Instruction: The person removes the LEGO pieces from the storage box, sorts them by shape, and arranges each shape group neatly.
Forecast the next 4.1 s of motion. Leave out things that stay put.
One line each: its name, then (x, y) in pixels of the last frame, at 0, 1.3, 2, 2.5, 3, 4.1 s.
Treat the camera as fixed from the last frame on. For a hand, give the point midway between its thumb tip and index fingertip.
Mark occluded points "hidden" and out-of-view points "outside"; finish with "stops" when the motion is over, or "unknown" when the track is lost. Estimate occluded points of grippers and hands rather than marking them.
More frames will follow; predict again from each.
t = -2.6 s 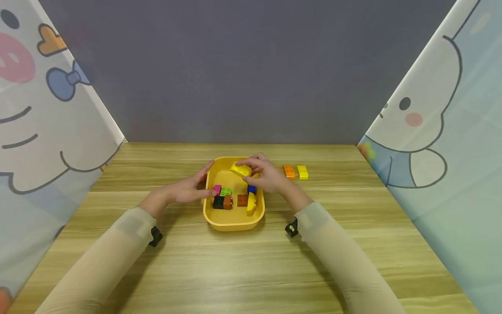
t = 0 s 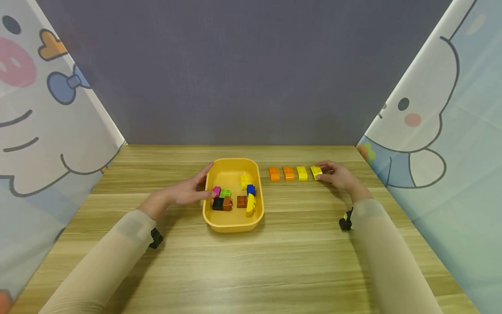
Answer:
yellow curved LEGO brick: (250, 204) (250, 204) (250, 204) (250, 204) (244, 205) (240, 189)
right hand: (318, 172) (321, 168) (266, 175) (244, 201) (239, 207) (239, 188)

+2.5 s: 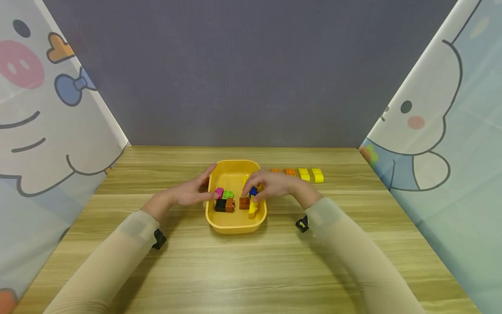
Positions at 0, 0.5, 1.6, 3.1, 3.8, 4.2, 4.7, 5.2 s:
yellow curved LEGO brick: (253, 208) (246, 206) (242, 190) (292, 170) (329, 166) (333, 172) stops
right hand: (246, 202) (241, 208) (241, 189) (296, 171) (334, 166) (337, 170) stops

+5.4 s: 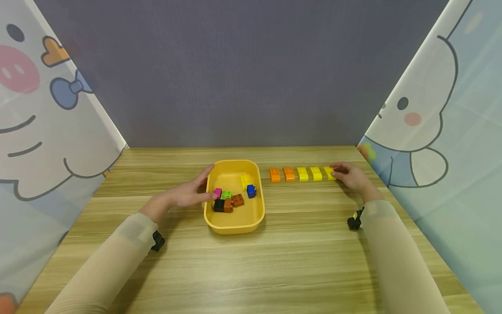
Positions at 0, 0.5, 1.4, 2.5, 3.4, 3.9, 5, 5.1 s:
yellow curved LEGO brick: (246, 182) (246, 182) (246, 182) (246, 182) (243, 184) (240, 182) (232, 175) (233, 173)
right hand: (334, 170) (335, 170) (322, 161) (243, 176) (239, 183) (232, 184) (230, 178) (230, 174)

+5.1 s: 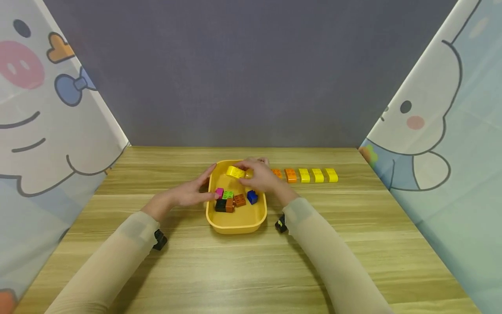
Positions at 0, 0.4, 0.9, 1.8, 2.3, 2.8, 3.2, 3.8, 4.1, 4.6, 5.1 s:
yellow curved LEGO brick: (235, 173) (248, 167) (277, 170) (326, 165) (347, 164) (348, 175) stops
right hand: (233, 174) (243, 168) (274, 173) (328, 166) (352, 164) (352, 171) (352, 173) (350, 173) (351, 173) (352, 172) (348, 161)

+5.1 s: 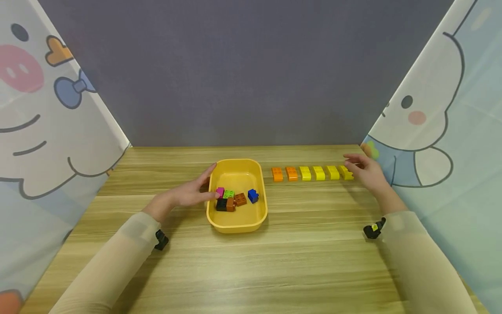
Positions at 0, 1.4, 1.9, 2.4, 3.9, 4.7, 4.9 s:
brown square LEGO brick: (231, 205) (231, 205) (230, 205) (231, 195) (272, 176) (284, 185) (282, 190)
right hand: (349, 159) (224, 194) (226, 209) (225, 199) (269, 179) (284, 189) (281, 192)

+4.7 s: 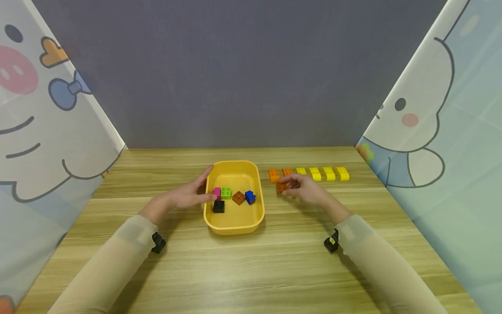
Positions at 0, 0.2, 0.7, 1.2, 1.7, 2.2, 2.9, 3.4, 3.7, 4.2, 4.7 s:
right hand: (282, 190) (279, 194) (278, 195) (278, 195) (281, 192) (261, 188) (220, 200) (220, 214) (222, 217) (224, 217) (221, 205)

